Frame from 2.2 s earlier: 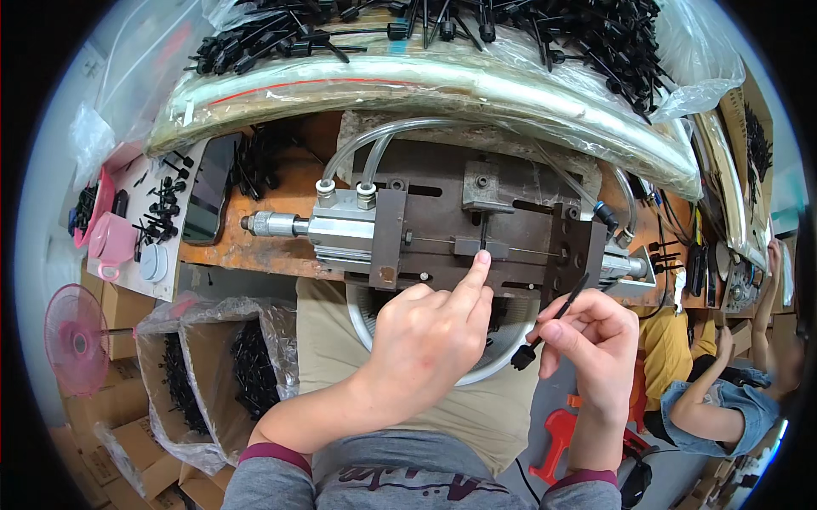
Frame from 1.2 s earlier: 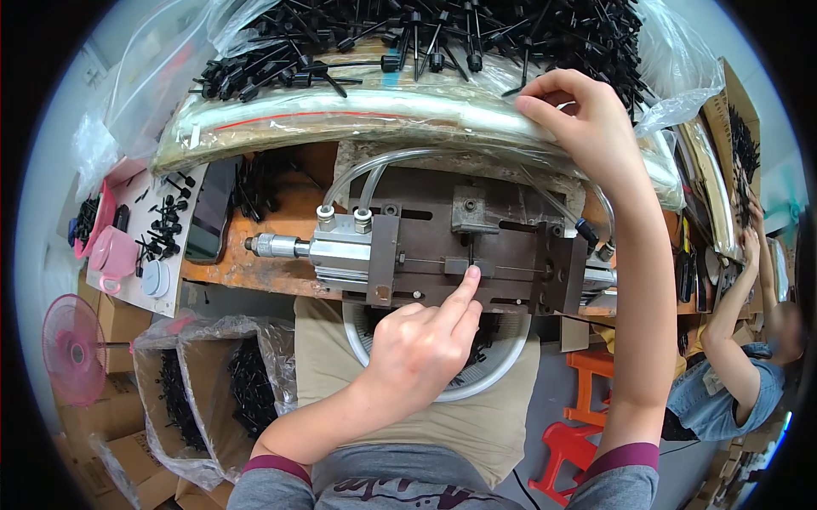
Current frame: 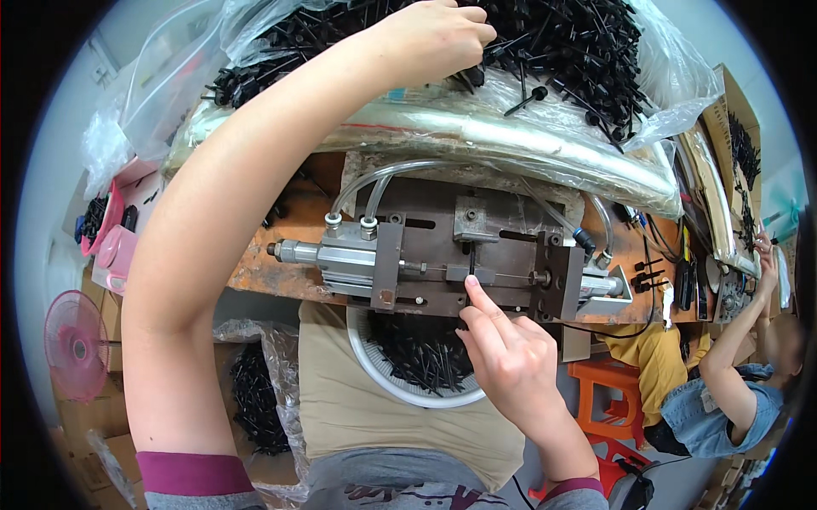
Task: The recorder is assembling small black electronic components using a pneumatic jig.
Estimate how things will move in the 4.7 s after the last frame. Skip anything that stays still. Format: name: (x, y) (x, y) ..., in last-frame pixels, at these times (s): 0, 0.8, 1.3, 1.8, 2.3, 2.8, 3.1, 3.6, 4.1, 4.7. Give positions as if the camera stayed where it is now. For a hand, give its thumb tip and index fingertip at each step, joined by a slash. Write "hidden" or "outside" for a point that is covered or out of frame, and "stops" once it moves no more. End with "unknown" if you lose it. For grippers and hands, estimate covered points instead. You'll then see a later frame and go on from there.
black plastic stem component: hidden (537, 317) (472, 276) (471, 263) hidden hidden hidden hidden hidden hidden
black plastic stem component: hidden hidden (400, 305) (392, 298) (486, 294) (473, 262) (466, 282) hidden hidden hidden
black plastic stem component: hidden hidden (379, 314) (371, 298) (384, 311) (406, 314) (420, 285) (455, 302) (465, 289) (472, 262)
left hand: (451, 71)/(450, 65) (512, 315)/(526, 288) (431, 318)/(440, 284) (410, 319)/(416, 306) (412, 317)/(431, 312) (432, 364)/(426, 264) (399, 350)/(404, 295) (449, 380)/(451, 354) (459, 366)/(459, 344) (464, 340)/(468, 323)
right hand: (475, 332)/(476, 319) (523, 352)/(553, 282) (463, 347)/(473, 329) (464, 336)/(471, 314) (475, 352)/(483, 331) (473, 334)/(472, 316) (511, 188)/(522, 178) (409, 56)/(448, 11) (491, 89)/(465, 49) (549, 89)/(539, 68)

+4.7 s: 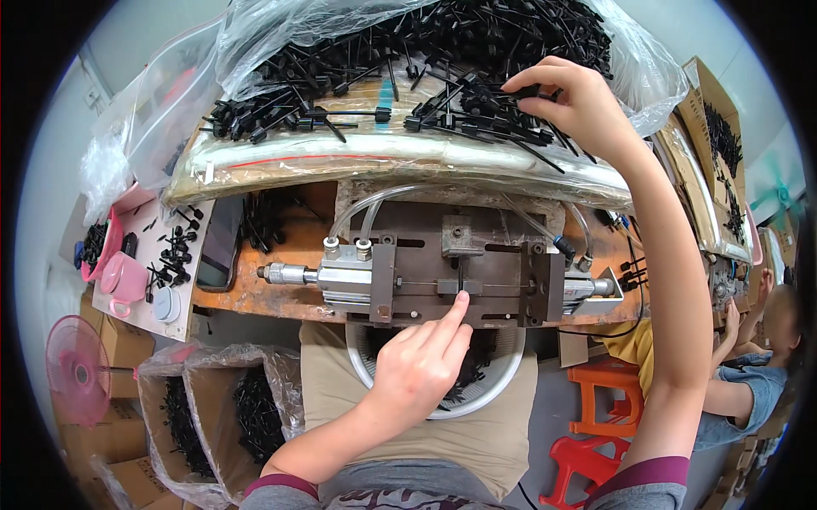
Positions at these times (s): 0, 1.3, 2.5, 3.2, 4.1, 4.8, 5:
bunch of black stem components: (531, 92) (523, 308) (558, 290) (517, 303) (476, 321) (540, 324) (531, 330)
black plastic stem component: hidden (476, 310) (461, 277) hidden hidden hidden hidden
black plastic stem component: hidden hidden hidden (467, 332) (470, 419) (474, 383) (477, 382)
black plastic stem component: hidden hidden hidden hidden (454, 305) (461, 274) (462, 274)
left hand: (459, 350)/(461, 332) (448, 342)/(458, 297) (451, 347)/(458, 327) (454, 388)/(466, 367) (472, 375)/(483, 348) (450, 347)/(456, 328) (450, 347)/(457, 328)
right hand: (522, 107)/(512, 88) (538, 293)/(522, 258) (589, 297)/(598, 271) (537, 328)/(553, 314) (486, 352)/(506, 338) (505, 365)/(530, 340) (500, 369)/(521, 350)

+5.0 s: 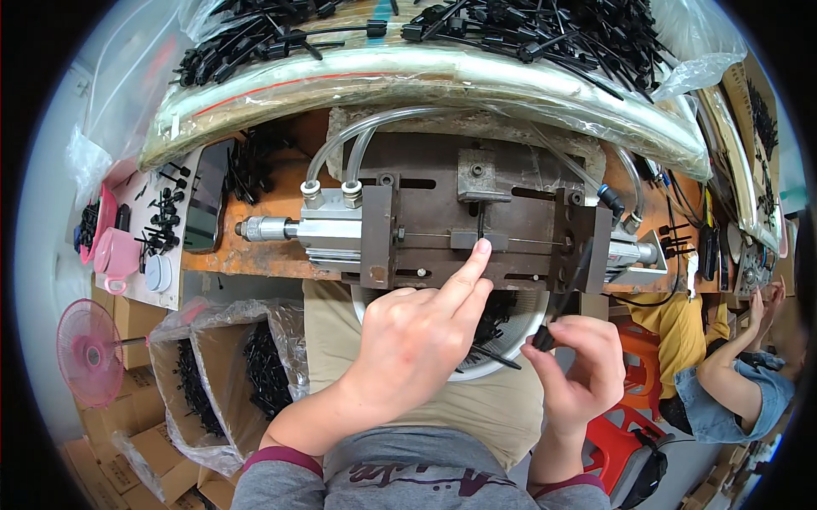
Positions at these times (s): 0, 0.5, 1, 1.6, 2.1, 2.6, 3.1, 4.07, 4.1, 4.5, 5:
bunch of black stem components: (563, 300) (517, 287) (479, 224) hidden hidden hidden hidden hidden hidden hidden hidden
black plastic stem component: (494, 357) (446, 401) (405, 322) (440, 373) (457, 360) (514, 351) hidden hidden hidden hidden (555, 380)
black plastic stem component: (481, 223) (456, 303) hidden hidden hidden hidden hidden hidden hidden hidden hidden
left hand: (465, 312)/(473, 290) (458, 371)/(464, 345) (405, 329)/(445, 340) (434, 367)/(487, 381) (445, 369)/(479, 392) (486, 385)/(482, 403) unknown
right hand: (522, 343)/(551, 326) (504, 341)/(517, 322) (478, 311)/(480, 293) (461, 323)/(431, 321) (475, 312)/(469, 310) (546, 303)/(533, 323) (594, 332)/(594, 310) (675, 263)/(687, 253) (673, 259)/(686, 248) (692, 271)/(693, 266) (581, 360)/(577, 347)

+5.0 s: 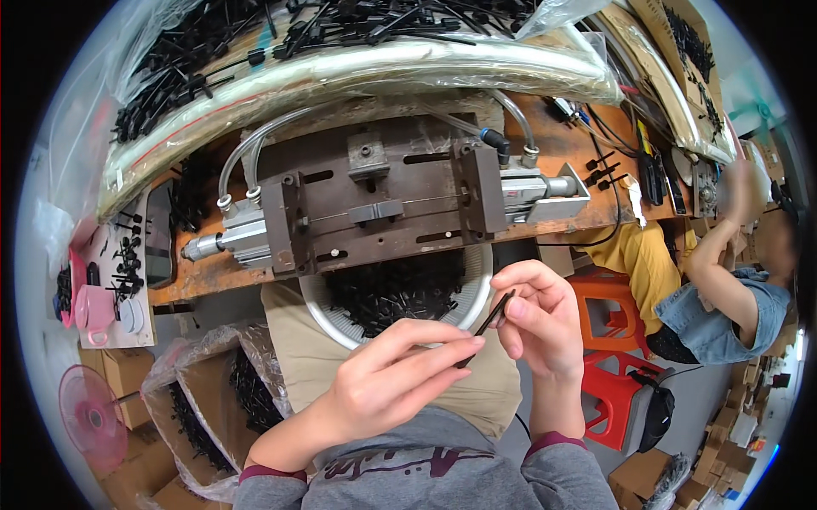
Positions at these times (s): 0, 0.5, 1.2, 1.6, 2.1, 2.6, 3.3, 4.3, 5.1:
black plastic stem component: (485, 326) (447, 340) (444, 345) (440, 339) (433, 332) (427, 324) (383, 207) (384, 209) hidden
bunch of black stem components: hidden hidden hidden hidden hidden hidden hidden (407, 15) outside
left hand: (459, 378)/(473, 348) (422, 401)/(433, 378) (418, 403)/(426, 379) (409, 400)/(419, 373) (406, 395)/(416, 373) (401, 388)/(411, 363) (393, 288)/(392, 264) (397, 295)/(394, 274) (414, 379)/(426, 332)
right hand: (507, 301)/(499, 290) (478, 281)/(466, 275) (464, 307)/(456, 294) (474, 295)/(446, 277) (452, 304)/(422, 302) (439, 303)/(425, 296) (446, 302)/(440, 290) (420, 29)/outside (432, 6)/outside

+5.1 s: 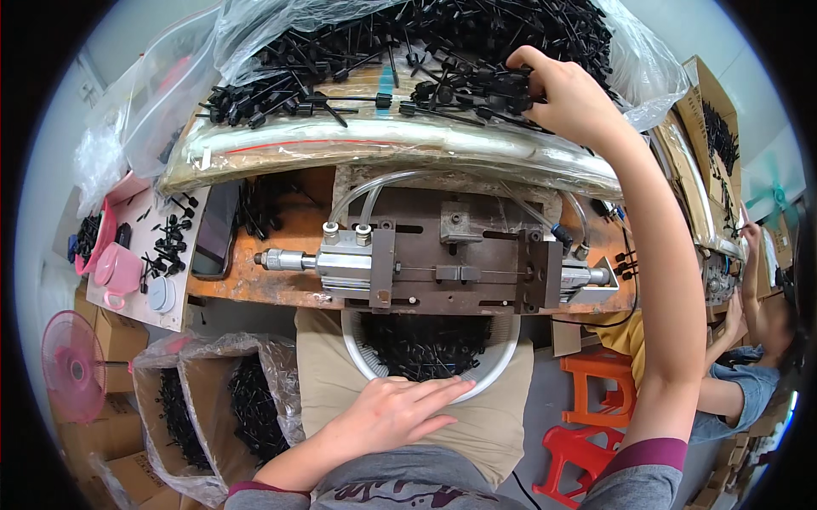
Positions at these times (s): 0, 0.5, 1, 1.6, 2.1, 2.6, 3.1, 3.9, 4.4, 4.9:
bunch of black stem components: (526, 87) (612, 74) (503, 335) (565, 347) (531, 368) (551, 365) (551, 368) (540, 367) (523, 349) (460, 258)
black plastic stem component: hidden hidden (472, 347) (459, 265) (460, 276) hidden hidden hidden hidden hidden
black plastic stem component: hidden hidden hidden hidden (523, 343) (456, 281) (460, 260) hidden hidden hidden
left hand: (449, 420)/(472, 380) (453, 416)/(472, 377) (467, 377)/(478, 331) (451, 333)/(459, 309) (472, 349)/(473, 316) (458, 351)/(463, 322) (455, 332)/(457, 311) (452, 338)/(458, 318) (453, 332)/(456, 313) (444, 417)/(442, 392)
right hand: (530, 101)/(507, 61) (577, 67)/(574, 66) (493, 290)/(489, 268) (540, 312)/(576, 300) (510, 338)/(524, 324) (530, 330)/(540, 311) (522, 332)/(534, 321) (490, 360)/(542, 295) (494, 366)/(522, 334) (458, 330)/(459, 315)

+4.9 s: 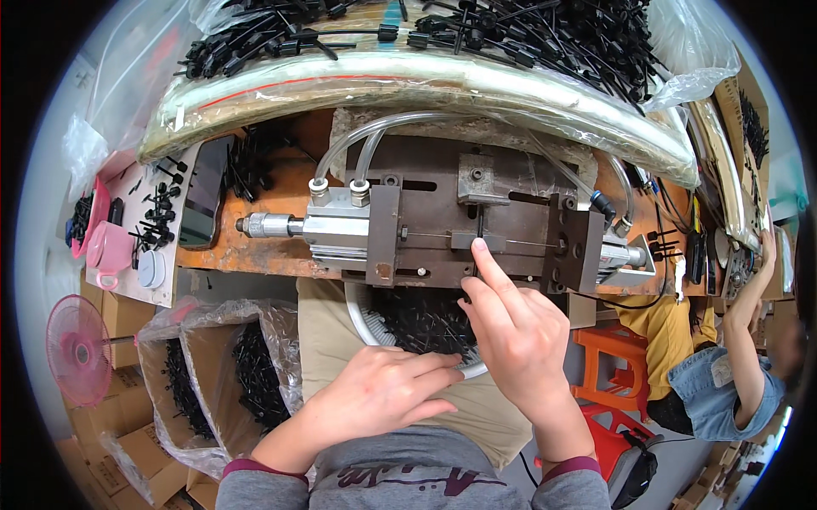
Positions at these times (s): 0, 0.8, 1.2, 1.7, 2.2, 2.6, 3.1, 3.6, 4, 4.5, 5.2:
bunch of black stem components: hidden (463, 23) (446, 27) outside outside (562, 265) (619, 287) (585, 324) (548, 316) (588, 325) (551, 299)
black plastic stem component: hidden hidden hidden hidden hidden (484, 318) (477, 235) (477, 227) hidden hidden hidden
black plastic stem component: hidden hidden hidden hidden hidden hidden hidden hidden (523, 343) (479, 229) hidden
left hand: (452, 407)/(452, 378) (460, 420)/(456, 398) (451, 419)/(450, 399) (451, 418)/(448, 402) (483, 371)/(491, 351) (469, 348)/(481, 298) (464, 315)/(473, 293) (474, 318)/(479, 288) (502, 392)/(512, 353) (471, 311)/(474, 287) (513, 395)/(523, 357)
right hand: (474, 307)/(476, 292) (518, 43)/outside (481, 44)/(434, 8) outside outside (601, 252)/(579, 236) (600, 296)/(620, 284) (552, 317)/(582, 318) (519, 342)/(529, 323) (548, 338)/(571, 332) (519, 334)/(521, 315)

